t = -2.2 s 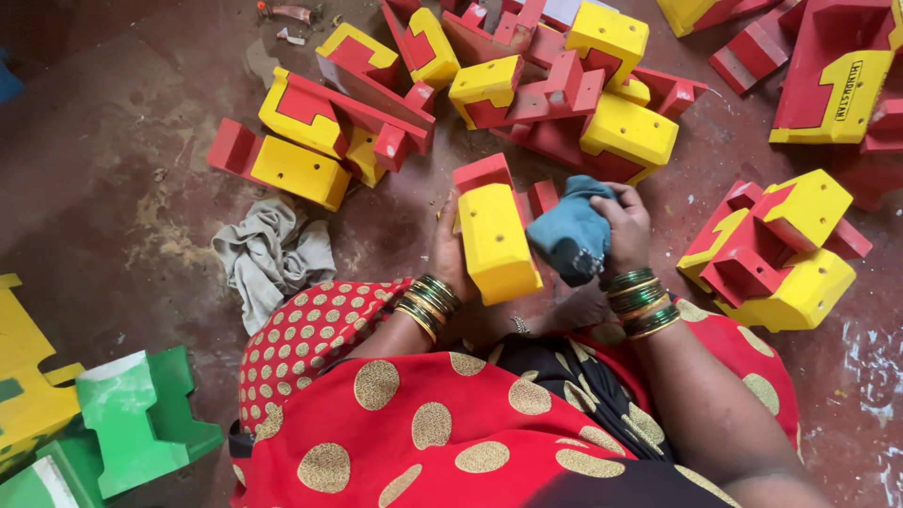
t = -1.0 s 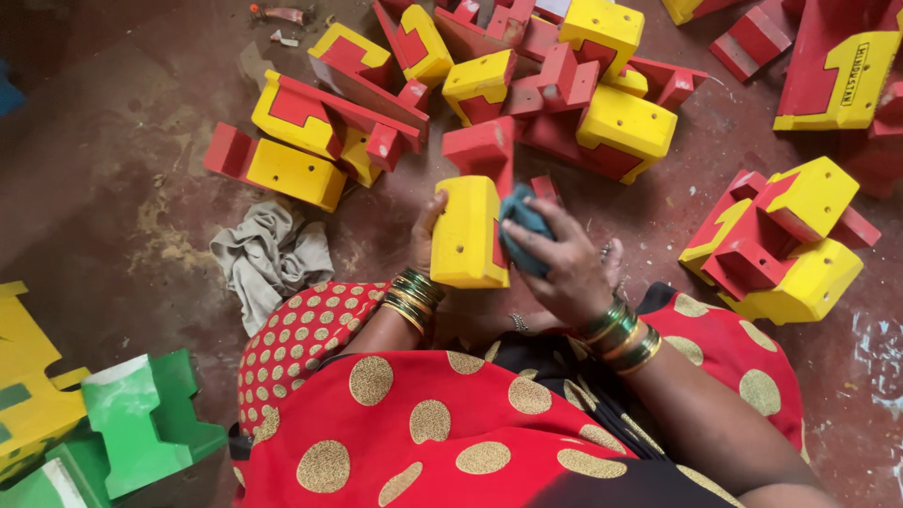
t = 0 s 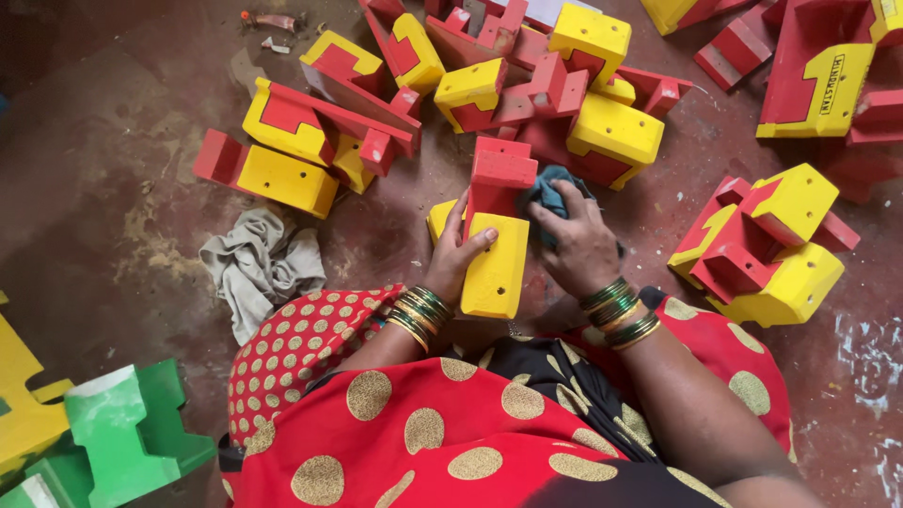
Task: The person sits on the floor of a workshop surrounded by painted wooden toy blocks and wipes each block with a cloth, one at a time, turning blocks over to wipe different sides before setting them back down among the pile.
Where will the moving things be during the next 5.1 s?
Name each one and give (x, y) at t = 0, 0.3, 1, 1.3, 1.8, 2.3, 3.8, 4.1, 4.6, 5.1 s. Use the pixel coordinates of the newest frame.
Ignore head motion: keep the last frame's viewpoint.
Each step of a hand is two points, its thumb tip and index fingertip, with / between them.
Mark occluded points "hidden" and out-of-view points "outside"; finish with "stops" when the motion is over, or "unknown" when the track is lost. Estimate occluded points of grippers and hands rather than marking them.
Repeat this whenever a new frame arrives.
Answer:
blue cloth: (553, 195) (569, 206) (542, 257) (534, 256) (556, 228) (550, 221) (517, 241) (514, 248) (518, 241) (534, 232)
red and yellow wooden toy truck: (498, 233) (495, 222) (479, 228) (481, 231) (496, 233) (489, 218) (445, 209) (450, 217) (465, 203) (491, 213)
left hand: (491, 231)/(474, 187) (486, 221)/(476, 185) (446, 208)/(478, 214) (479, 227)/(480, 225) (470, 232)/(493, 232) (451, 222)/(498, 220) (435, 201)/(446, 200) (448, 209)/(441, 210) (487, 234)/(427, 178) (508, 254)/(449, 189)
right hand: (542, 237)/(532, 206) (571, 218)/(576, 181) (540, 248)/(531, 222) (527, 259)/(522, 233) (545, 223)/(549, 197) (548, 228)/(542, 203) (506, 271)/(517, 240) (509, 262)/(512, 229) (513, 258)/(519, 222) (535, 240)/(543, 212)

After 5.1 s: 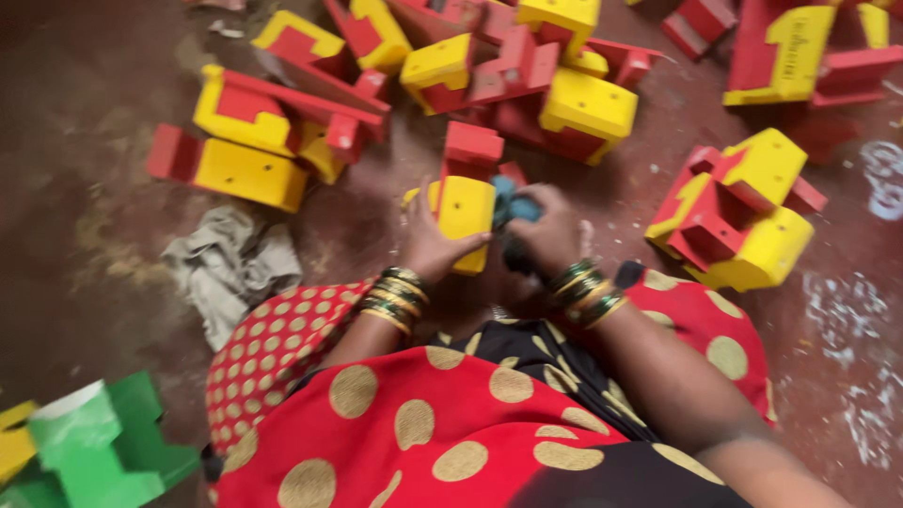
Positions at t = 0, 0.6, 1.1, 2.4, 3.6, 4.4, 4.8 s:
blue cloth: (511, 214) (512, 195) (516, 193) (509, 265) (581, 231) stops
red and yellow wooden toy truck: (467, 198) (467, 198) (465, 198) (450, 186) (498, 202) (444, 224) (479, 252)
left hand: (486, 238)/(423, 175) (494, 237)/(436, 177) (475, 270)/(453, 163) (489, 249)/(444, 164) (510, 277)/(481, 179) (390, 201)/(438, 187) (436, 217)/(484, 214)
right hand: (512, 222)/(518, 193) (525, 211)/(520, 162) (526, 201)/(526, 152) (508, 286)/(498, 248) (500, 233)/(511, 188) (465, 277)/(487, 188) (479, 256)/(482, 212)

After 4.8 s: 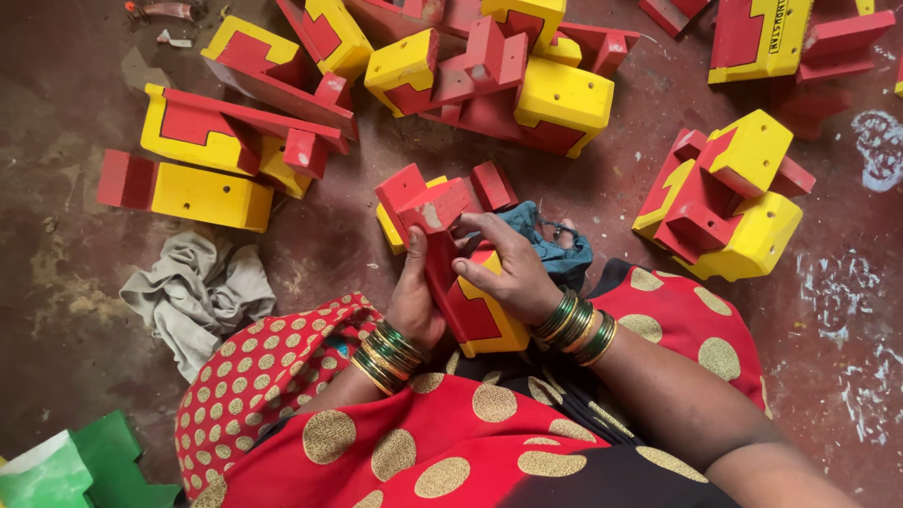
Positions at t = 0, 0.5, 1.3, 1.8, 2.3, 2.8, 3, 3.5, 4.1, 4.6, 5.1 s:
blue cloth: (547, 243) (547, 243) (547, 243) (547, 243) (547, 243) (547, 243) (547, 243) (462, 288) (572, 296) (612, 309) (460, 290)
red and yellow wooden toy truck: (454, 264) (397, 231) (404, 231) (505, 193) (871, 268) (766, 285) stops
left hand: (408, 230)/(459, 220) (328, 213)/(382, 194) (339, 207)/(387, 184) (348, 193)/(398, 175) (366, 190)/(412, 177) (341, 190)/(375, 175) (346, 186)/(374, 176) (387, 190)/(421, 189) (477, 314)/(475, 285) (519, 304)/(520, 246) (411, 212)/(464, 212)
right hand: (456, 268)/(456, 220) (440, 293)/(454, 199) (440, 305)/(453, 201) (518, 238)/(554, 163) (812, 285)/outside (781, 275)/(839, 263) (715, 220)/(731, 192) (499, 258)/(492, 232) (555, 204)/(546, 170) (572, 225)/(574, 180) (463, 272)/(470, 213)

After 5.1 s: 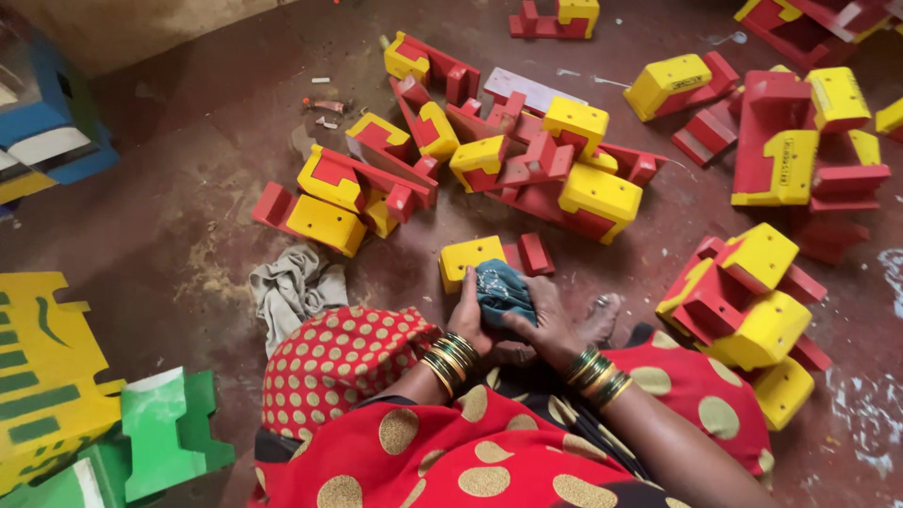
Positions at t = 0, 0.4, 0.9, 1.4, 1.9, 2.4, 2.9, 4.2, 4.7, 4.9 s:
blue cloth: (504, 295) (518, 259) (550, 258) (577, 260) (562, 272) (567, 279) (589, 271) (599, 180) (594, 191) (627, 187)
red and yellow wooden toy truck: (508, 162) (508, 162) (508, 162) (508, 162) (505, 163) (483, 233) (491, 251) (493, 254) (509, 259) (515, 260)
left hand: (469, 267)/(511, 276) (485, 281)/(518, 284) (501, 292)/(525, 287) (509, 251)/(506, 204) (546, 153)/(531, 143) (474, 234)/(482, 214) (463, 310)/(484, 281) (460, 281)/(443, 247) (468, 280)/(463, 237) (471, 281)/(470, 236)
right hand: (504, 319)/(516, 274) (525, 289)/(535, 276) (521, 301)/(521, 276) (523, 302)/(517, 286) (497, 322)/(495, 295) (503, 306)/(509, 285) (546, 285)/(558, 271) (604, 238)/(593, 201) (588, 244)/(584, 229) (638, 235)/(631, 212)

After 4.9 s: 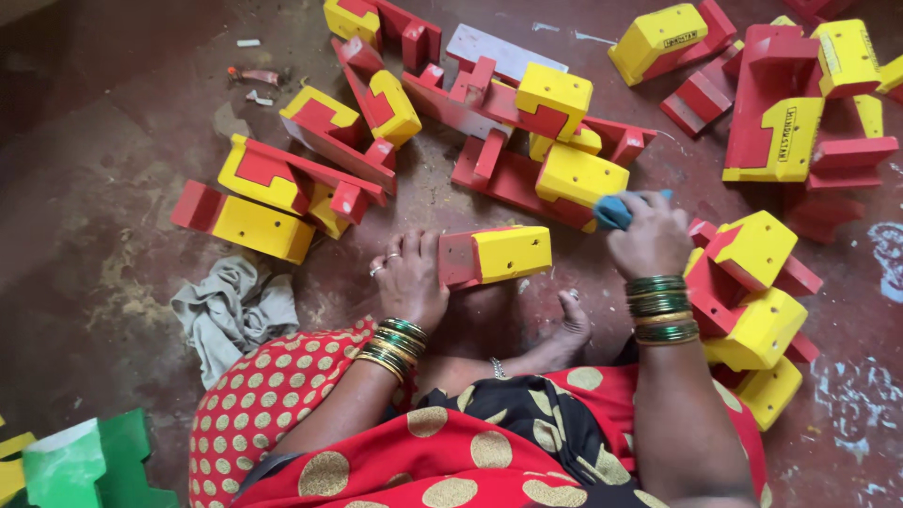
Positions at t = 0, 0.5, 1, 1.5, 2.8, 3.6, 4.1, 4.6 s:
blue cloth: (618, 210) (582, 220) (486, 272) (543, 249) (590, 229) (538, 237) (574, 230) (462, 230)
red and yellow wooden toy truck: (485, 257) (475, 246) (472, 242) (476, 252) (481, 231) (481, 230) (487, 233) (497, 234)
left hand: (437, 283)/(433, 233) (443, 276)/(414, 225) (440, 275)/(408, 233) (444, 279)/(413, 236) (450, 239)/(415, 230) (452, 237)/(415, 228) (445, 224)/(414, 223) (441, 226)/(419, 224)
right hand: (622, 226)/(615, 200) (568, 238)/(567, 211) (496, 284)/(507, 266) (532, 270)/(552, 248) (584, 249)/(583, 225) (517, 280)/(522, 241) (563, 247)/(571, 221) (462, 282)/(460, 237)

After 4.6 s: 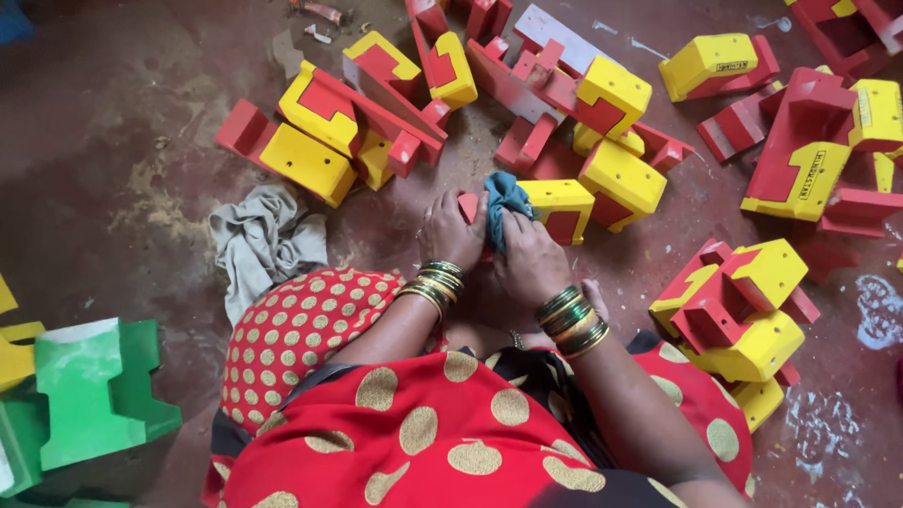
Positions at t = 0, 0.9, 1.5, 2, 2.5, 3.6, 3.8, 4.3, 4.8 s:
blue cloth: (505, 205) (611, 245) (583, 272) (541, 279) (579, 236) (523, 184) (533, 197) (532, 201) (539, 205)
red and yellow wooden toy truck: (533, 216) (524, 216) (501, 241) (504, 233) (507, 222) (495, 224) stops
left hand: (485, 197)/(460, 192) (483, 199)/(457, 194) (526, 239)/(498, 210) (529, 256)/(503, 199) (521, 260)/(490, 180) (479, 254)/(482, 201) (485, 252)/(483, 201) (486, 247)/(487, 199) (493, 248)/(482, 206)
right hand: (496, 254)/(502, 211) (594, 275)/(610, 250) (581, 269)/(569, 241) (545, 264)/(539, 246) (596, 234)/(607, 213) (522, 239)/(512, 189) (520, 248)/(506, 210) (520, 254)/(515, 234) (523, 258)/(517, 240)

